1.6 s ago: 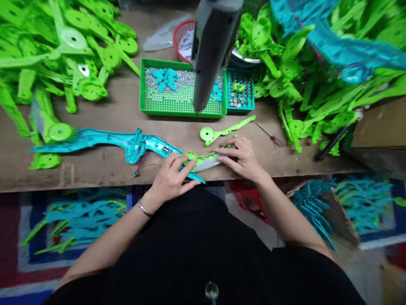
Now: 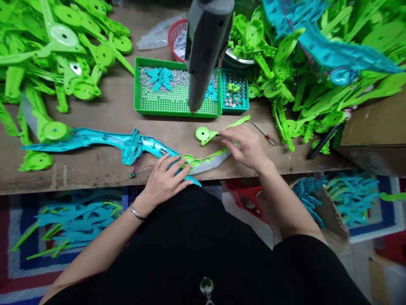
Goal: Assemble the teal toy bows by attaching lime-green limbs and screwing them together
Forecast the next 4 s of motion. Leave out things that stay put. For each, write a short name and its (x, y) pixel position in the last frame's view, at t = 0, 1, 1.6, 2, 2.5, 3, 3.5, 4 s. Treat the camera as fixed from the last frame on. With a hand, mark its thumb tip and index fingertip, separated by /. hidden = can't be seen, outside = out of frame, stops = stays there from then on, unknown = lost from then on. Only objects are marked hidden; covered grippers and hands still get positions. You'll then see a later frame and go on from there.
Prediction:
green limb half with translucent blade: (209, 161) (196, 165) (196, 165) (195, 165) (198, 165) (196, 166) (205, 163) (208, 161)
right hand: (223, 143)/(214, 134) (202, 166)/(197, 168) (205, 165)/(196, 167) (201, 166)/(197, 167) (207, 164)/(201, 165) (203, 166)/(198, 167) (213, 148)/(205, 147) (222, 135)/(212, 130)

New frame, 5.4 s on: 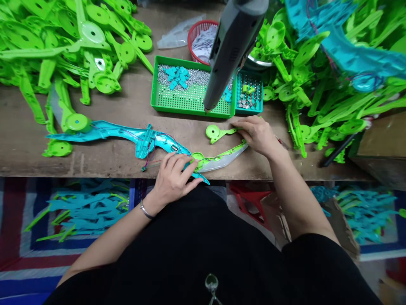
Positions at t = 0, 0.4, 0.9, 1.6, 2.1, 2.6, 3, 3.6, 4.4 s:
green limb half with translucent blade: (220, 159) (218, 160) (220, 165) (218, 165) (217, 165) (220, 166) (216, 168) (217, 165) (218, 164)
lime-green limb cover with round end: (230, 131) (228, 134) (220, 159) (219, 159) (218, 158) (220, 160) (215, 161) (217, 159) (220, 158)
left hand: (200, 178)/(200, 162) (201, 175)/(196, 148) (210, 175)/(206, 147) (208, 173)/(205, 148) (208, 171)/(206, 147) (216, 179)/(201, 140) (207, 184)/(187, 140) (214, 176)/(204, 139) (210, 170)/(212, 147)
right hand: (238, 130)/(230, 126) (241, 137)/(231, 132) (232, 159)/(220, 155) (231, 159)/(217, 157) (225, 164)/(217, 152) (230, 162)/(223, 158) (224, 162)/(217, 159) (225, 161)/(214, 157) (230, 159)/(221, 152)

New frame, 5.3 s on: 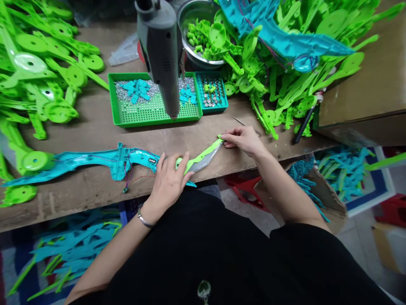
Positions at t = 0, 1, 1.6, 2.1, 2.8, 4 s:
left hand: (191, 172)/(189, 154) (191, 172)/(193, 153) (191, 172)/(192, 153) (192, 173)/(191, 153) (178, 170)/(180, 160) (181, 175)/(179, 169)
right hand: (216, 138)/(222, 137) (216, 138)/(223, 137) (215, 134)/(221, 136) (197, 153)/(201, 154) (188, 162)/(194, 158) (188, 164)/(191, 161)

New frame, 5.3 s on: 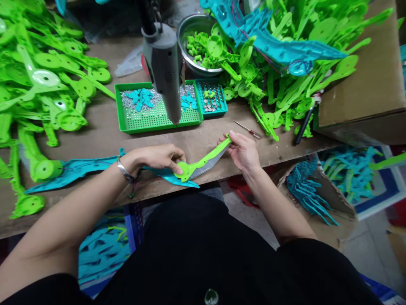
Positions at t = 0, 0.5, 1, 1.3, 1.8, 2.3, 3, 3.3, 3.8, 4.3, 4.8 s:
teal toy bow body: (114, 164) (114, 164) (134, 165) (139, 161) (133, 162) (128, 161) (126, 171) (116, 166) stops
green limb half with translucent blade: (208, 164) (207, 157) (205, 155) (205, 154) (199, 155) (200, 154) (204, 157) (205, 156) (198, 162) (179, 170) (186, 168)
lime-green limb cover with round end: (205, 159) (204, 153) (203, 149) (201, 149) (198, 148) (200, 147) (200, 152) (201, 151) (197, 154) (178, 159) (183, 161)
small red-handled screwdriver: (248, 130) (248, 130) (248, 130) (248, 130) (248, 130) (248, 130) (248, 130) (246, 128) (227, 141) (186, 150) (192, 159)
left hand: (185, 175)/(181, 170) (183, 170)/(184, 164) (185, 166)/(184, 163) (187, 159)/(184, 164) (181, 155)/(178, 160) (182, 153)/(177, 160) (183, 160)/(186, 161) (183, 159)/(187, 161) (183, 155)/(186, 149) (186, 183)/(173, 166) (190, 171)/(176, 151)
right hand: (229, 129)/(227, 135) (183, 175)/(183, 170) (185, 179)/(183, 167) (193, 190)/(182, 167) (192, 197)/(180, 165) (187, 199)/(174, 166) (206, 181)/(204, 184) (253, 134)/(248, 130) (209, 148)/(214, 145) (173, 157)/(178, 158) (190, 158)/(184, 152)

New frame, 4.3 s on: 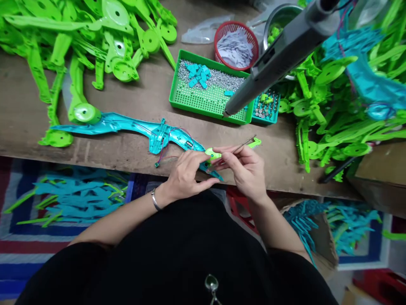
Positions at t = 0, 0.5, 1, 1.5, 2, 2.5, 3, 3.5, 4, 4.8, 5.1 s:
lime-green limb cover with round end: (222, 153) (221, 156) (230, 150) (235, 146) (232, 146) (233, 147) (242, 147) (217, 157) (225, 160) (239, 154) (216, 159)
small red-handled screwdriver: (240, 148) (238, 159) (236, 159) (223, 148) (212, 156) (211, 155) (208, 156) (230, 139) (239, 164) hidden hidden
left hand: (217, 178)/(212, 157) (219, 167)/(215, 143) (220, 164)/(214, 141) (219, 165)/(213, 139) (218, 165)/(211, 138) (217, 163)/(212, 140) (219, 166)/(212, 139) (218, 168)/(217, 145) (217, 173)/(217, 140) (196, 168)/(187, 134) (195, 164)/(197, 156)
right hand: (225, 150)/(223, 152) (236, 157)/(230, 148) (221, 158)/(219, 161) (212, 151)/(212, 154) (211, 157)/(208, 159) (209, 157)/(205, 158) (210, 158)/(204, 158) (218, 148)/(219, 151) (232, 166)/(222, 161) (197, 163)/(195, 162) (210, 152)/(207, 149)

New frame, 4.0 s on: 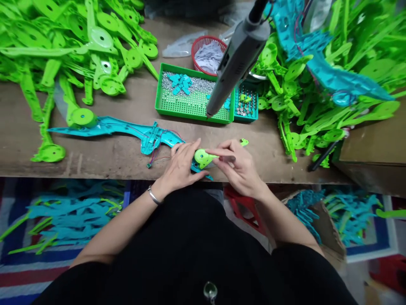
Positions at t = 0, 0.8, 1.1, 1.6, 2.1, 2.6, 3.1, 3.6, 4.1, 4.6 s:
lime-green limb cover with round end: (212, 156) (224, 150) (205, 157) (227, 147) (228, 146) (226, 148) stops
left hand: (207, 171)/(203, 139) (185, 167)/(172, 135) (185, 164)/(186, 157) (187, 170)/(181, 171) (189, 163)/(190, 162) (188, 163)/(184, 165) (186, 164)/(182, 158) (188, 161)/(187, 161) (183, 166)/(193, 160) (185, 166)/(193, 162)
right hand: (216, 160)/(207, 156) (187, 163)/(185, 162) (197, 151)/(196, 149) (196, 148)/(199, 150) (196, 148)/(199, 150) (195, 170)/(197, 151) (193, 162)/(199, 152) (198, 162)/(198, 151) (196, 162)/(196, 150) (197, 162)/(198, 154)

